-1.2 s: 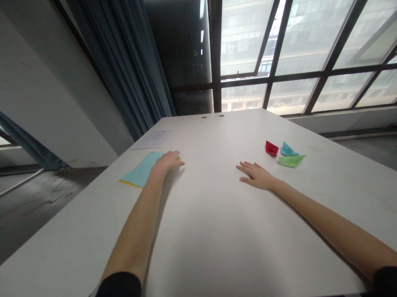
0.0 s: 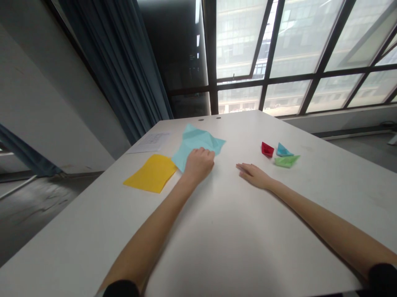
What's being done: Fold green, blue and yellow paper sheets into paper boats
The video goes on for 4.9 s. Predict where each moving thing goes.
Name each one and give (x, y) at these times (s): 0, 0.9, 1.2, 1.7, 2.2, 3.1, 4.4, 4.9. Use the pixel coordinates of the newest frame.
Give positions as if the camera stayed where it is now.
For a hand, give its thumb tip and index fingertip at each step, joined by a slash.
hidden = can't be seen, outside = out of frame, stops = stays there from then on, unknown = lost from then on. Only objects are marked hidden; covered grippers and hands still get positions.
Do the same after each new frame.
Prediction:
light blue paper sheet: (195, 146) (224, 180) (224, 178) (224, 176) (227, 173) (228, 173) (230, 180) (230, 179)
yellow paper sheet: (152, 173) (152, 173) (150, 172) (144, 177) (149, 178) stops
left hand: (209, 160)/(208, 160) (181, 166)/(181, 165) (170, 173)/(168, 168) (180, 163)/(176, 162) (212, 172)/(204, 167) (208, 175)/(209, 168) (203, 174)/(212, 173) (220, 177)/(220, 172)
right hand: (241, 173)/(236, 165) (242, 174)/(238, 171) (243, 175)/(239, 171) (243, 174)/(239, 170) (246, 171)/(244, 168) (247, 171)/(248, 169) (253, 170)/(245, 171) (244, 176)/(242, 172)

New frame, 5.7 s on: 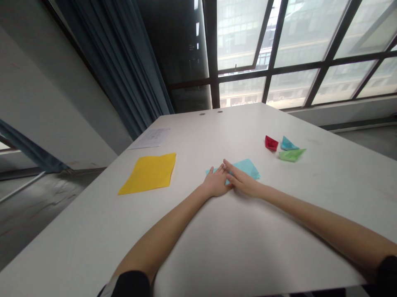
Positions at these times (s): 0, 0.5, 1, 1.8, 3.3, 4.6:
light blue paper sheet: (239, 169) (232, 174) (230, 175) (229, 177) (229, 176) (235, 173)
left hand: (236, 184)/(232, 166) (237, 184)/(230, 166) (232, 186)/(226, 167) (213, 194)/(215, 167) (212, 192)/(211, 164) (212, 172)/(212, 165)
right hand: (227, 176)/(224, 161) (235, 172)/(233, 164) (236, 177)/(235, 164) (238, 181)/(235, 165) (237, 183)/(235, 182) (248, 156)/(247, 159)

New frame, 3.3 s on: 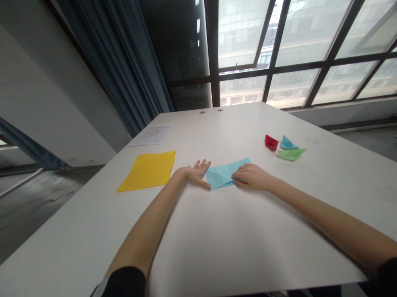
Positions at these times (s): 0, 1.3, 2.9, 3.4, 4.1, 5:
left hand: (210, 190)/(210, 162) (211, 169)/(211, 163) (209, 169)/(213, 166) (203, 166)/(211, 168) (228, 174)/(225, 169) (219, 190)/(217, 164)
right hand: (235, 181)/(233, 180) (247, 155)/(246, 158) (250, 166)/(246, 164) (255, 165)/(244, 167) (235, 177)/(230, 169) (238, 182)/(236, 165)

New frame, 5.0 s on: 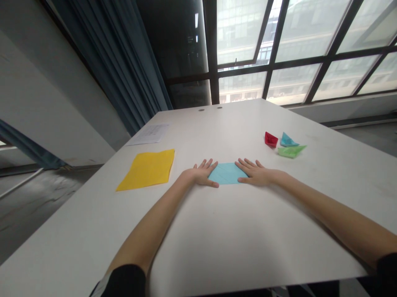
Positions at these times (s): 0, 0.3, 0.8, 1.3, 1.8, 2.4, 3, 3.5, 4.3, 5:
light blue paper sheet: (228, 173) (227, 173) (227, 173) (228, 173) (226, 173) (234, 175) (235, 171) (232, 173) (231, 164) (230, 174)
left hand: (219, 188)/(217, 162) (212, 188)/(211, 161) (213, 188)/(208, 159) (211, 189)/(208, 160) (211, 189)/(209, 160) (212, 181)/(209, 159) (210, 173)/(209, 161) (207, 167)/(206, 166) (202, 165)/(203, 163) (197, 165)/(203, 165)
right hand: (239, 180)/(236, 163) (242, 182)/(242, 162) (245, 186)/(233, 164) (246, 182)/(235, 167) (235, 182)/(228, 172) (241, 160)/(238, 160) (246, 151)/(245, 153) (249, 167)/(247, 157) (253, 163)/(254, 162) (261, 162)/(250, 165)

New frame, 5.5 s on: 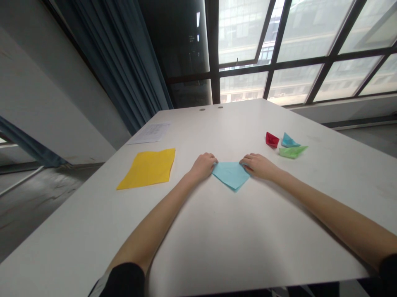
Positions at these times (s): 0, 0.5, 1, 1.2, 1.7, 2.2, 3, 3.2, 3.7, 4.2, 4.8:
left hand: (213, 165)/(217, 165) (233, 175)/(227, 162) (235, 183)/(223, 161) (233, 183)/(217, 162) (224, 180)/(205, 162) (222, 180)/(204, 161) (219, 174)/(205, 154) (220, 171)/(205, 152) (217, 177)/(209, 162) (212, 177)/(210, 163) (209, 174)/(209, 163)
right hand: (244, 167)/(240, 166) (236, 172)/(233, 163) (237, 180)/(234, 161) (239, 180)/(236, 160) (243, 180)/(242, 158) (244, 184)/(234, 161) (239, 165)/(240, 167) (243, 155)/(244, 159) (253, 151)/(256, 154) (250, 155)/(252, 151) (253, 164)/(251, 160)

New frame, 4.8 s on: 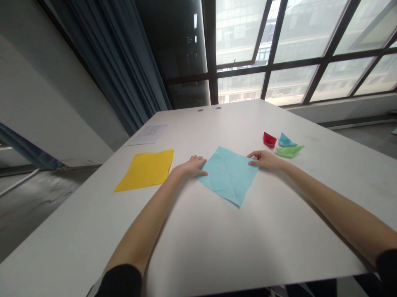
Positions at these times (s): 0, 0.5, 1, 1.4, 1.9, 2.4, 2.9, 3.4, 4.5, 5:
light blue paper sheet: (229, 173) (228, 171) (228, 166) (229, 168) (230, 174) (230, 176) (230, 176) (227, 175) (233, 178) (240, 189)
left hand: (207, 174)/(207, 163) (206, 170)/(208, 161) (204, 162)/(206, 161) (199, 167)/(206, 167) (197, 164)/(205, 167) (220, 169)/(222, 168) (233, 182)/(227, 165) (226, 188)/(211, 164) (221, 191)/(213, 158) (223, 180)/(213, 155)
right hand: (250, 164)/(248, 160) (250, 164)/(252, 163) (251, 160)/(252, 158) (254, 161)/(250, 159) (257, 161)/(249, 164) (238, 170)/(235, 168) (235, 185)/(229, 167) (236, 188)/(229, 165) (240, 166)/(238, 165) (236, 172)/(237, 171)

